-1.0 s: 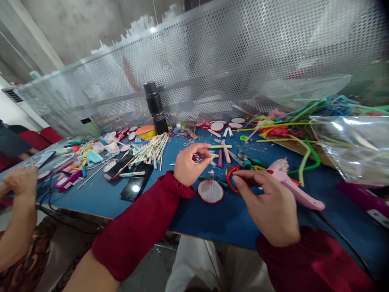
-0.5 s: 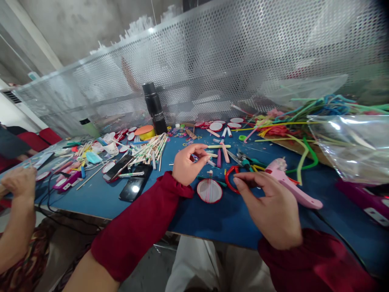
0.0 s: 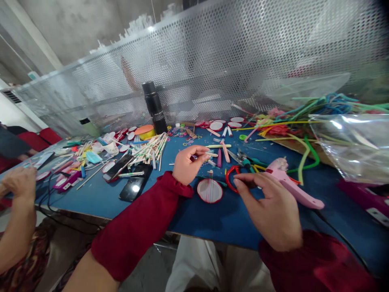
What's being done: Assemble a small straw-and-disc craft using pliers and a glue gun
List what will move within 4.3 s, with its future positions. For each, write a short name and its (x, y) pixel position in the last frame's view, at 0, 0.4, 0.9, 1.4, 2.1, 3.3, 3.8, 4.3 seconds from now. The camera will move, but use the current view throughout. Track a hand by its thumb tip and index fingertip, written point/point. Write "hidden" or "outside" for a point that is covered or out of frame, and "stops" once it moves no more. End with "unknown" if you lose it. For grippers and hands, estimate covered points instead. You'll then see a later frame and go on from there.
red-rimmed lid with strings and a stick neck: (210, 191) (210, 191) (207, 189) (238, 181) (241, 179) (225, 191) (223, 191) (217, 190)
left hand: (209, 155)/(209, 151) (210, 156)/(207, 150) (210, 158)/(205, 150) (210, 154)/(203, 147) (214, 157)/(207, 149) (206, 158)/(207, 147) (203, 154)/(201, 144) (210, 158)/(208, 151)
right hand: (238, 179)/(236, 180) (204, 195)/(222, 182) (203, 191)/(215, 175) (252, 179)/(239, 171) (263, 176)/(248, 173) (226, 200)/(223, 176) (218, 196)/(225, 177) (214, 186)/(223, 173)

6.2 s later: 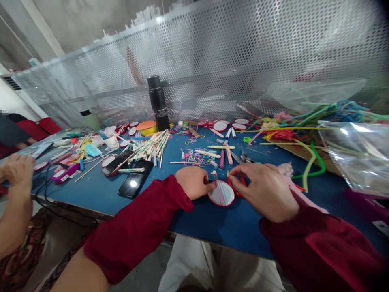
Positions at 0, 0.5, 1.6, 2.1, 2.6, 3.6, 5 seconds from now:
red-rimmed lid with strings and a stick neck: (221, 193) (214, 187) (212, 184) (213, 185) (213, 186) (212, 186) (219, 176)
left hand: (216, 186)/(206, 186) (217, 178)/(209, 177) (215, 174)/(219, 173) (216, 175)/(220, 174) (217, 175)/(220, 175) (216, 176)/(220, 175) (221, 164)/(219, 162)
right hand: (234, 175)/(232, 177) (234, 175)/(233, 177) (236, 176)/(235, 179) (236, 176)/(235, 180) (236, 176)/(235, 180) (235, 176)/(234, 179) (245, 158)/(237, 160)

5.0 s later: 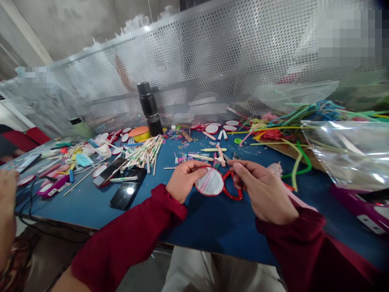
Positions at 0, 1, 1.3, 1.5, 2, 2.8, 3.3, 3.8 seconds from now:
red-rimmed lid with strings and a stick neck: (210, 182) (214, 187) (215, 187) (212, 181) (209, 172) (214, 170) (209, 164) (207, 163)
left hand: (212, 169)/(210, 166) (217, 176)/(214, 172) (218, 175)/(214, 171) (213, 170)/(210, 167) (207, 164)/(204, 159) (206, 161)/(201, 169) (199, 156)/(197, 162) (200, 156)/(196, 161)
right hand: (234, 161)/(228, 163) (228, 162)/(227, 168) (229, 162)/(227, 169) (233, 161)/(227, 166) (214, 173)/(219, 181) (225, 170)/(226, 178) (230, 170)/(229, 162) (243, 161)/(239, 152)

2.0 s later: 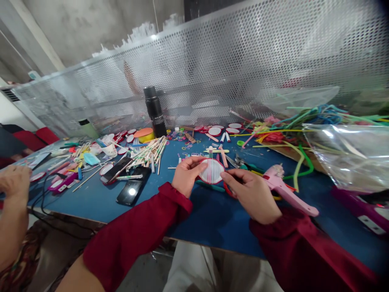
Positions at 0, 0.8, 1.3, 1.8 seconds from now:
red-rimmed lid with strings and a stick neck: (211, 171) (216, 169) (212, 164) (210, 163)
left hand: (210, 163)/(207, 159) (209, 160)/(204, 168) (203, 156)/(200, 162) (203, 156)/(199, 161)
right hand: (217, 172)/(221, 180) (227, 169)/(228, 177) (232, 169)/(231, 163) (244, 161)/(241, 152)

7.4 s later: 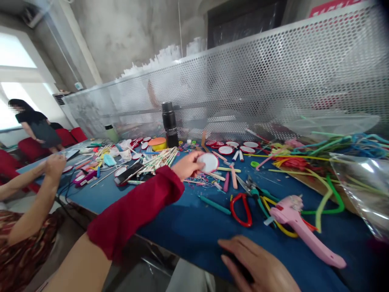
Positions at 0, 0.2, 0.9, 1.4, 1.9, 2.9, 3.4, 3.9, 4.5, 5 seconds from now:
plain red-rimmed white lid: (208, 162) (215, 207) (219, 199) (219, 200) (223, 209) (206, 224) (205, 225) stops
left hand: (207, 163)/(207, 158) (211, 195)/(210, 199) (214, 187)/(219, 185) (214, 186)/(218, 188) (219, 194)/(215, 203) (224, 155)/(216, 143) (233, 153)/(223, 144) (235, 151)/(223, 144) (240, 152)/(225, 144) (225, 144)/(220, 146)
right hand: (227, 252)/(220, 240) (227, 225)/(227, 204) (223, 194)/(227, 207) (221, 198)/(221, 197) (224, 202)/(219, 194) (214, 218)/(203, 207) (210, 221)/(202, 212) unknown

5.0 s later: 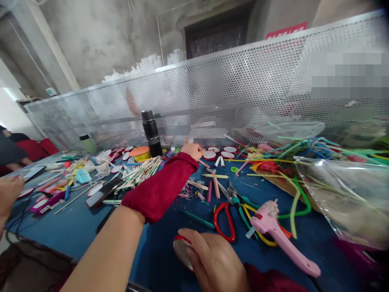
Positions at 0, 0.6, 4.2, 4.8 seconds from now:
plain red-rimmed white lid: (184, 252) (193, 216) (187, 242) (187, 242)
left hand: (205, 151)/(201, 153) (192, 200)/(191, 211) unknown
right hand: (191, 244)/(181, 233) (196, 205)/(196, 214) unknown

